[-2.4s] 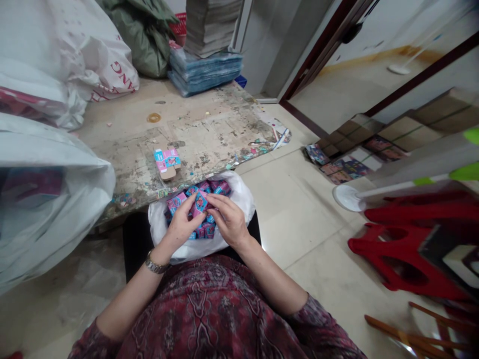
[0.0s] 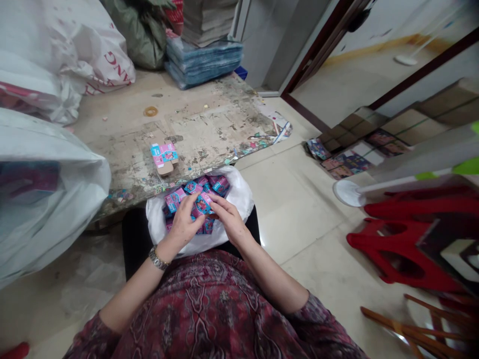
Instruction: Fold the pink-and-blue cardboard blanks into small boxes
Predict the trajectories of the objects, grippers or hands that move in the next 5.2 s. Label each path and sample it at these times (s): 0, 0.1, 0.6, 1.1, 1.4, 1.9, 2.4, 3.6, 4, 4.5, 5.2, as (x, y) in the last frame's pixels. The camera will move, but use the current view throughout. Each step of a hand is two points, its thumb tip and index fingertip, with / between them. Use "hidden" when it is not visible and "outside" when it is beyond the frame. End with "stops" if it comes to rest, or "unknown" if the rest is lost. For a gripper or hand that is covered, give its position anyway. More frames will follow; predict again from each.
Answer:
pink-and-blue cardboard box: (204, 203) (204, 204) (205, 205) (206, 209) (209, 206) (212, 195) (212, 195) hidden hidden hidden hidden
left hand: (203, 213)/(201, 192) (202, 213)/(200, 191) (203, 217)/(204, 194) (206, 220)/(207, 202) (213, 220)/(203, 197) (206, 219)/(205, 209) (205, 220)/(206, 211) (204, 221)/(206, 213) (201, 219)/(204, 211) (195, 218)/(197, 209) (188, 210)/(190, 202)
right hand: (209, 202)/(203, 194) (208, 202)/(203, 195) (208, 208)/(204, 197) (205, 212)/(203, 204) (213, 200)/(209, 195) (219, 192)/(223, 178) (221, 187)/(225, 179) (221, 188)/(223, 177) (213, 182)/(213, 172) (169, 180)/(161, 158) (162, 169)/(162, 163)

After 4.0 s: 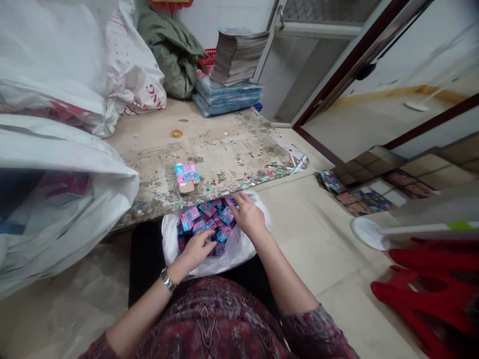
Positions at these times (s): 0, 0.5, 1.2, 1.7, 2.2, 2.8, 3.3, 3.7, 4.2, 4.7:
pink-and-blue cardboard box blank: (187, 177) (187, 177) (184, 176) (185, 177) (191, 190) (196, 202) (201, 206) (203, 212) (199, 227) (206, 233)
left hand: (214, 242)/(217, 233) (209, 240)/(211, 231) (203, 231)/(204, 222) (187, 203)/(185, 194) (185, 190)/(189, 192) (196, 208)/(200, 210) (199, 211)/(201, 218) (199, 210)/(201, 217) (202, 211)/(203, 212) unknown
right hand: (230, 205)/(230, 195) (189, 198)/(185, 176) (185, 187)/(185, 181) (189, 190)/(186, 183) (192, 207)/(184, 202) (206, 204)/(202, 196) (208, 208)/(207, 207) (209, 210)/(209, 212) (207, 219)/(211, 224) (214, 224)/(219, 230)

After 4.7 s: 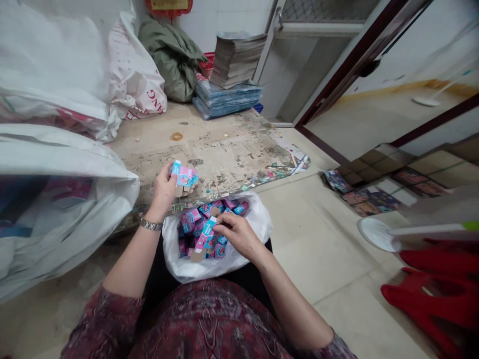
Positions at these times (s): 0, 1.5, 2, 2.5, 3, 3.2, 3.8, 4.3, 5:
pink-and-blue cardboard box blank: (205, 234) (212, 220) (217, 225) (214, 225) (215, 229) (215, 231) (213, 237) (213, 241) (210, 245)
right hand: (213, 226)/(218, 232) (224, 215)/(224, 209) (223, 224)/(230, 232) (218, 229)/(225, 236) (219, 230)/(218, 221) (219, 231)/(219, 217) (219, 236)/(223, 216) (222, 242)/(221, 224) (221, 246)/(215, 231)

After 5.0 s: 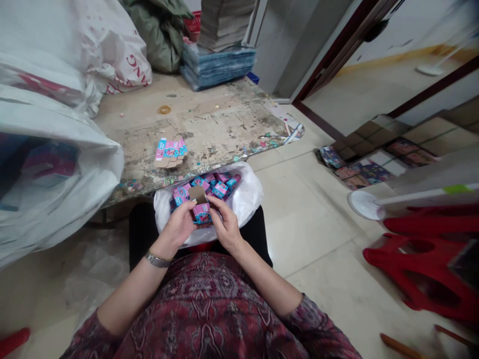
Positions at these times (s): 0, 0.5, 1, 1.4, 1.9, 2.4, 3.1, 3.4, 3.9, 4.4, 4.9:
pink-and-blue cardboard box blank: (201, 210) (200, 213) (203, 214) (204, 216) (202, 220) (204, 219) (202, 220) (203, 220) (203, 220) (213, 204) (201, 204)
left hand: (197, 202)/(203, 197) (200, 208)/(203, 200) (203, 215)/(205, 200) (203, 216)/(207, 199) (201, 215)/(205, 204) (210, 216)/(210, 202) (208, 217)/(207, 199) (209, 217)/(209, 198) (208, 221)/(209, 199) unknown
right hand: (211, 211)/(205, 196) (207, 212)/(199, 209) (209, 213)/(209, 198) (211, 214)/(203, 206) (205, 213)/(196, 211) (210, 211)/(202, 205) (207, 217)/(198, 211) (209, 216)/(200, 207) (207, 219)/(197, 211) (225, 200)/(221, 191) (211, 208)/(212, 205)

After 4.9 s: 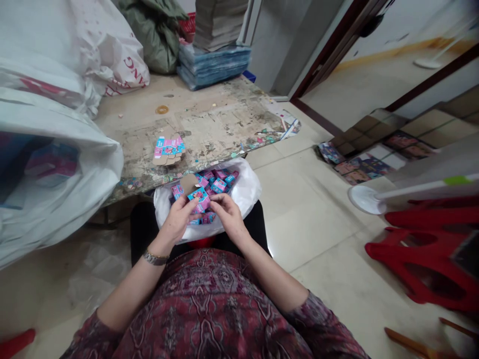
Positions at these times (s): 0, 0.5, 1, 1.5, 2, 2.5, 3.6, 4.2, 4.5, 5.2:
pink-and-blue cardboard box blank: (200, 199) (203, 207) (200, 212) (202, 213) (199, 219) (202, 219) (202, 220) (203, 217) (202, 216) (218, 186)
left hand: (202, 198)/(200, 191) (203, 201)/(206, 193) (199, 201)/(203, 197) (200, 212)/(204, 197) (201, 211)/(207, 202) (206, 217)/(209, 201) (204, 208)/(208, 202) (202, 203)/(210, 201) (201, 203)/(208, 202) (189, 199)/(191, 198)
right hand: (209, 203)/(210, 200) (210, 205)/(206, 196) (208, 208)/(203, 205) (207, 211)/(205, 198) (204, 214)/(194, 211) (206, 211)/(199, 207) (206, 214)/(198, 210) (209, 212)/(203, 207) (208, 211)/(202, 208) (220, 187)/(218, 182)

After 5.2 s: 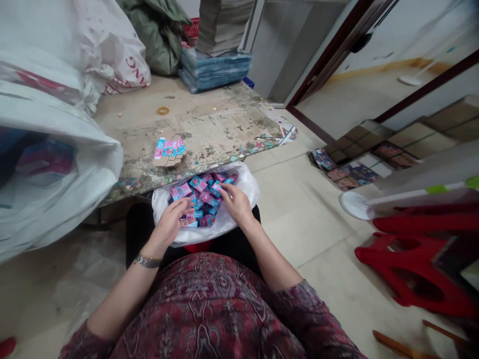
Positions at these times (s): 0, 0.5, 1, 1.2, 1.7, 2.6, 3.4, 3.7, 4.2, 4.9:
pink-and-blue cardboard box blank: (218, 188) (196, 184) hidden hidden hidden hidden hidden hidden hidden hidden
pink-and-blue cardboard box blank: (170, 150) (170, 150) (168, 150) (168, 150) (168, 150) (181, 198) (187, 206) (190, 208) stops
right hand: (219, 190)/(217, 185) (203, 190)/(197, 184) (164, 171)/(162, 150) (159, 169)/(161, 155) (163, 155)/(159, 154) (188, 212)/(180, 207) (193, 205)/(192, 203) (195, 206)/(194, 207) (196, 206)/(199, 210) (199, 202)/(199, 199)

